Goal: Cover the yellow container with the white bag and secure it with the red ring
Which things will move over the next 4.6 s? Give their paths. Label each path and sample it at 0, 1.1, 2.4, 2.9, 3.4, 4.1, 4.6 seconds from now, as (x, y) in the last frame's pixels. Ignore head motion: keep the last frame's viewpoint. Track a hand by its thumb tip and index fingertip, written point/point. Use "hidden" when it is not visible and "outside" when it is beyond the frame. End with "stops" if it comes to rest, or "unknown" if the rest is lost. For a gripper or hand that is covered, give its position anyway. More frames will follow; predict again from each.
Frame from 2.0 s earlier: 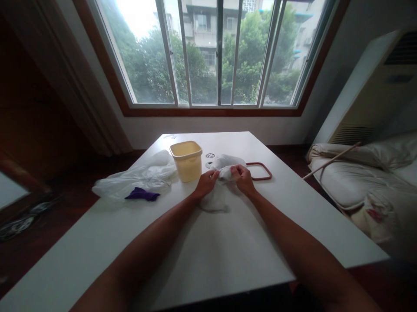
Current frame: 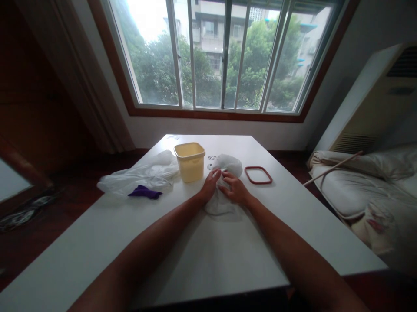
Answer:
small filled white plastic bag: (226, 172) (232, 172) (232, 177) (231, 176) (233, 177) (240, 166) (259, 151)
left hand: (220, 171)/(222, 170) (224, 182)/(225, 173) (225, 192)/(222, 167) (227, 194)/(224, 168) (226, 194)/(227, 167) (225, 183)/(222, 185) (225, 188)/(224, 188)
right hand: (220, 188)/(220, 186) (239, 172)/(237, 169) (223, 188)/(223, 185) (220, 188)/(218, 184) (225, 188)/(228, 186) (241, 172)/(239, 173) (255, 158)/(254, 156)

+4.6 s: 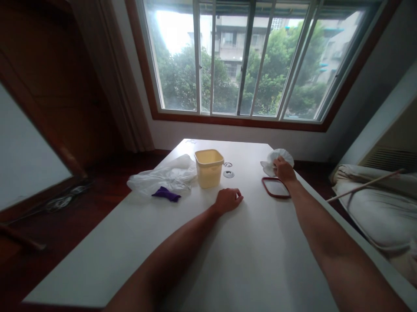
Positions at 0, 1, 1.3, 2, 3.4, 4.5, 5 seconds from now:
small filled white plastic bag: (278, 161) (277, 174) stops
yellow plastic container: (209, 168) (209, 168) (209, 169) (216, 167) (236, 176) stops
red square ring: (276, 188) (276, 188) (276, 188) (276, 188) (274, 191) (258, 167) (257, 178)
left hand: (242, 197)/(240, 198) (208, 179)/(194, 167) (213, 179)/(194, 167) (217, 174)/(205, 159) (227, 188)/(219, 174) (230, 178)/(224, 164) (185, 183)/(180, 175)
right hand: (274, 169)/(273, 166) (238, 194)/(238, 184) (231, 196)/(233, 181) (232, 192)/(233, 180) (261, 192)/(260, 193) (266, 180)/(263, 177) (261, 189)/(259, 187)

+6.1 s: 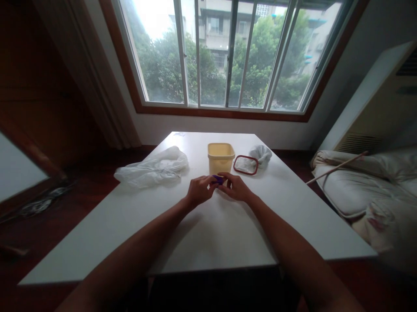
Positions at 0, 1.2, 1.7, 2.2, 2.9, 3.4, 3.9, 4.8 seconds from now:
yellow plastic container: (221, 159) (221, 159) (221, 159) (221, 159) (221, 159) (221, 159) (221, 159) (208, 170)
purple cloth: (218, 180) (221, 187) (218, 190) (221, 192) (220, 190) (218, 188) (219, 179) (211, 196)
left hand: (216, 183)/(216, 182) (214, 184)/(214, 184) (216, 184)/(219, 178) (217, 181)/(214, 185) (218, 190)/(215, 174) (216, 188)/(215, 181) (214, 179)/(212, 182) (206, 190)/(190, 156)
right hand: (220, 186)/(218, 176) (227, 174)/(225, 175) (224, 182)/(224, 179) (224, 186)/(222, 176) (224, 180)/(222, 173) (223, 185)/(221, 178) (228, 170)/(228, 170) (219, 188)/(220, 189)

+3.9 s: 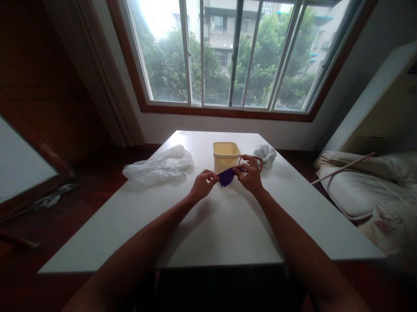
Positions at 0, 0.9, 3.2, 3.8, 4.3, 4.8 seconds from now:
yellow plastic container: (226, 159) (214, 168) (232, 182) (226, 177) (228, 178) (231, 178)
purple cloth: (226, 177) (219, 193) hidden (227, 193) (227, 189) (227, 184)
left hand: (219, 177)/(217, 181) (212, 188)/(197, 154) (224, 193)/(230, 174) (217, 186)/(217, 163) (221, 188)/(220, 165) (222, 189)/(223, 167)
right hand: (234, 169)/(234, 169) (225, 186)/(226, 187) unknown

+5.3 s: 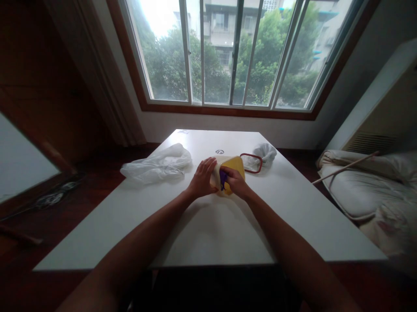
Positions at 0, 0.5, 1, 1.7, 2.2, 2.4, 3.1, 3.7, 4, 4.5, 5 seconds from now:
purple cloth: (223, 178) (224, 188) (223, 181) (221, 178) (225, 175) (227, 174) (231, 166) (230, 178) (230, 179) (229, 173) (231, 173)
left hand: (217, 185)/(216, 161) (218, 186)/(218, 164) (218, 186)/(219, 164) (217, 185)/(218, 162) (219, 186)/(218, 163) (218, 185)/(219, 163) (218, 183)/(215, 160) (222, 189)/(222, 166) (222, 189)/(223, 166) (220, 187)/(221, 164) (218, 183)/(217, 160)
right hand: (221, 176)/(213, 172) (222, 187)/(217, 190) (221, 178)/(214, 178) (220, 174)/(213, 170) unknown

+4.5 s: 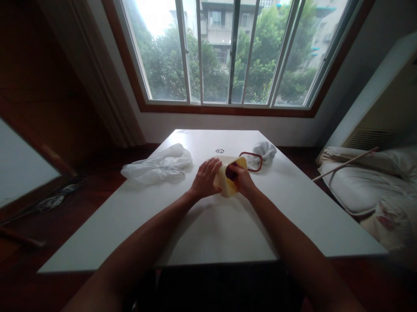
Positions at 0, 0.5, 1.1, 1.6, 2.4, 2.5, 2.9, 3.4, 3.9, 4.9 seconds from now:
yellow plastic container: (227, 175) (222, 172) (225, 173) (219, 165) (219, 162) (221, 163) (223, 162) (224, 159) (226, 154) (226, 154)
purple cloth: (231, 172) (232, 171) (233, 175) (253, 161) (247, 177) stops
large empty white plastic bag: (158, 166) (158, 166) (158, 166) (158, 166) (158, 166) (158, 166) (158, 166) (158, 166) (158, 166) (182, 179)
left hand: (221, 186)/(221, 163) (219, 182)/(217, 160) (220, 183)/(219, 161) (216, 179)/(207, 155) (220, 180)/(206, 155) (219, 178)/(207, 155) (214, 170)/(210, 163) (216, 177)/(217, 174) (213, 184)/(212, 176) (210, 177)/(206, 171)
right hand: (229, 166)/(227, 161) (231, 166)/(229, 162) (228, 169)/(227, 166) (252, 160)/(251, 155) (228, 179)/(229, 167) (227, 179)/(229, 169) (230, 174)/(232, 165) (231, 173)/(231, 173) (230, 179)/(228, 170) (224, 188)/(221, 181)

